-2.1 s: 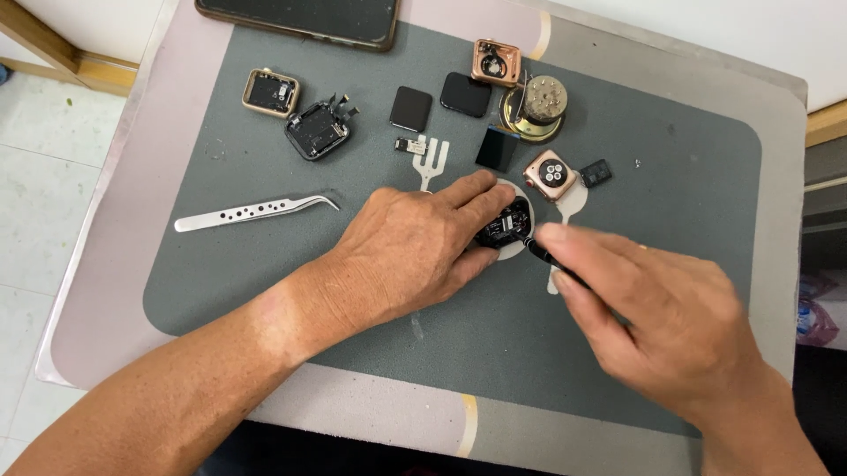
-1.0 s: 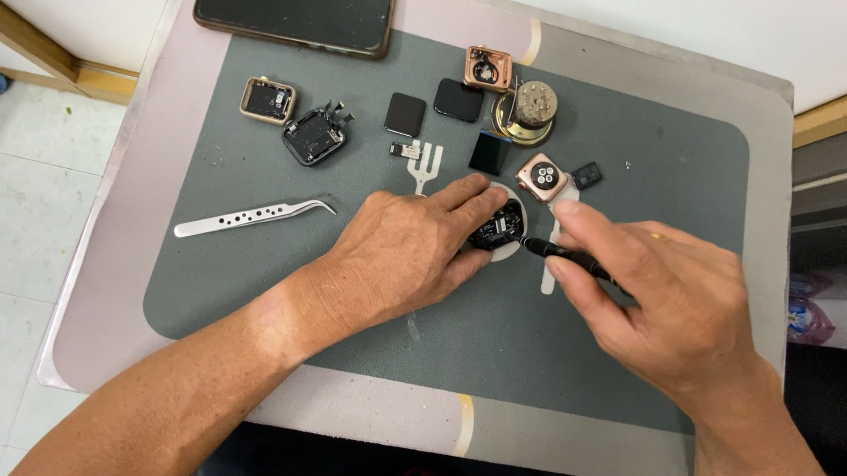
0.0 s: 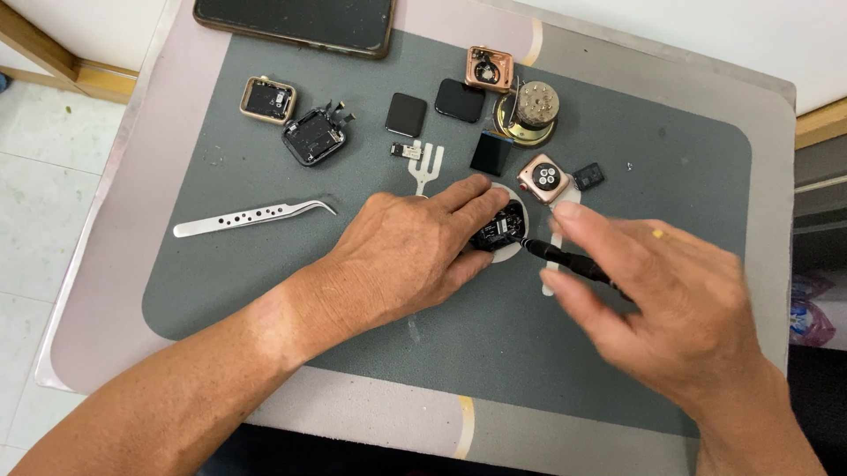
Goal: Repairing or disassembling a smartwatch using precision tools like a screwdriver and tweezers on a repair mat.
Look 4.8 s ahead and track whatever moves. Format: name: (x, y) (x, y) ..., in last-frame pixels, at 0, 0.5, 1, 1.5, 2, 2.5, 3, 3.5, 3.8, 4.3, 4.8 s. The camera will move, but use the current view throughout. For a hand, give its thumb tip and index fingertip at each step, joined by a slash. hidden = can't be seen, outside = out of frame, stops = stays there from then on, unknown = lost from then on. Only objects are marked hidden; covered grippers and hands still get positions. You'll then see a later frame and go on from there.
black precision screwdriver: (573, 263) (569, 265) (563, 268) (571, 261) (559, 272) (565, 266) (567, 267) (564, 269) (570, 265) (537, 261) (578, 270)
right hand: (551, 263)/(568, 213) (549, 256)/(564, 223) (555, 261)/(555, 229) (559, 259)/(566, 213) (562, 271)/(545, 236) (554, 269)/(556, 228) (546, 264)/(557, 225) (561, 275)/(549, 228) (557, 260)/(565, 224) (564, 270)/(544, 242) (567, 267)/(578, 257)

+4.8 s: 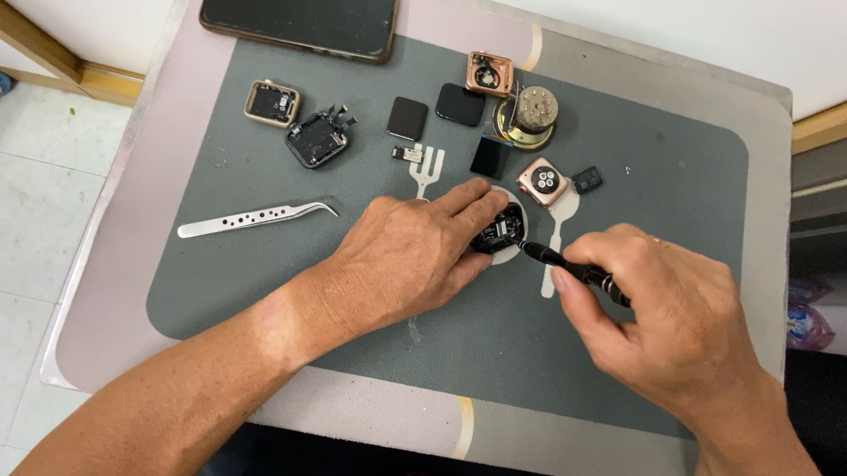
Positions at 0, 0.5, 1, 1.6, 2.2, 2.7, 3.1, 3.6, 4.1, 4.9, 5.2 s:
right hand: (565, 267)/(576, 257) (567, 263)/(560, 248) (563, 257)/(558, 252) (554, 260)/(584, 279) (564, 257)/(554, 242) (560, 258)/(572, 264) (554, 262)/(572, 264) (564, 256)/(558, 239) (553, 262)/(586, 281) (557, 263)/(571, 257) (549, 261)/(563, 245)

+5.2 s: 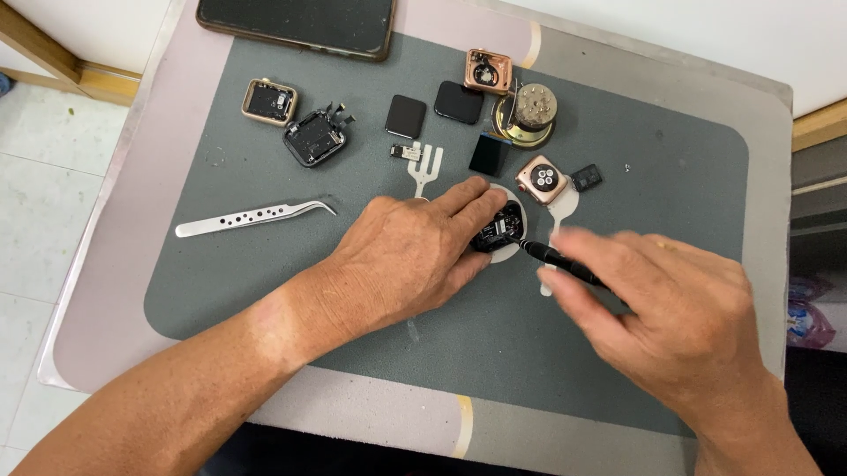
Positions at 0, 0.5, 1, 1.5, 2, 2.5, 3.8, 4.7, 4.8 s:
black precision screwdriver: (572, 268) (570, 274) (572, 264) (569, 267) (550, 266) (530, 252) hidden (564, 269) (564, 269)
right hand: (548, 260)/(562, 244) (550, 265)/(566, 259) (565, 253)/(561, 233) (551, 257)/(561, 233) (541, 267)/(548, 240) (559, 265)/(537, 232) (565, 273)/(529, 256) (562, 258)/(555, 228) (563, 270)/(534, 248)

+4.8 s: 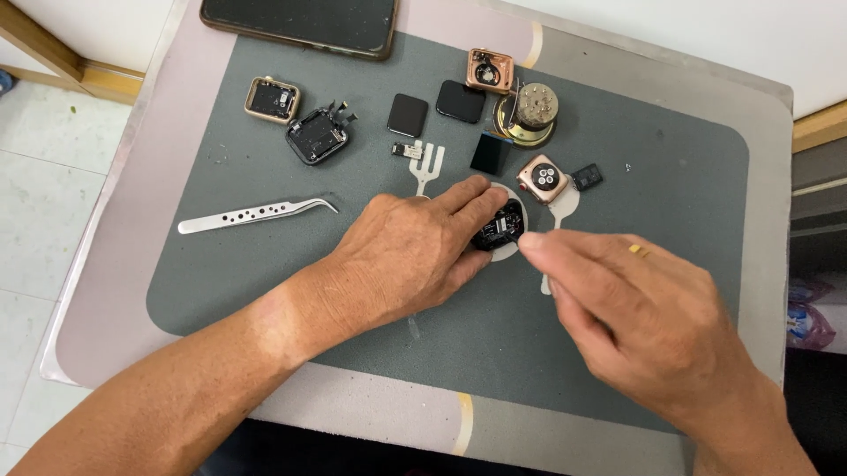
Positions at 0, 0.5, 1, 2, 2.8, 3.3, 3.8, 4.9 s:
black precision screwdriver: (564, 267) (562, 267) (574, 265) (564, 266) (577, 272) (566, 278) (565, 276) (648, 291)
opened black smartwatch body: (499, 225) (500, 225) (498, 225) (498, 224) (499, 233) (499, 236) (499, 238) (567, 248)
left hand: (486, 255)/(498, 191) (486, 254)/(499, 191) (487, 253)/(499, 191) (487, 252)/(500, 189) (488, 259)/(505, 202) (487, 262)/(505, 201) (489, 265)/(501, 202) (552, 278)/(572, 216)
right hand: (563, 267)/(535, 245) (556, 261)/(552, 227) (565, 254)/(570, 217) (559, 261)/(554, 224) (552, 263)/(567, 223) (552, 274)/(552, 239) (542, 278)/(560, 236) (627, 308)/(645, 233)

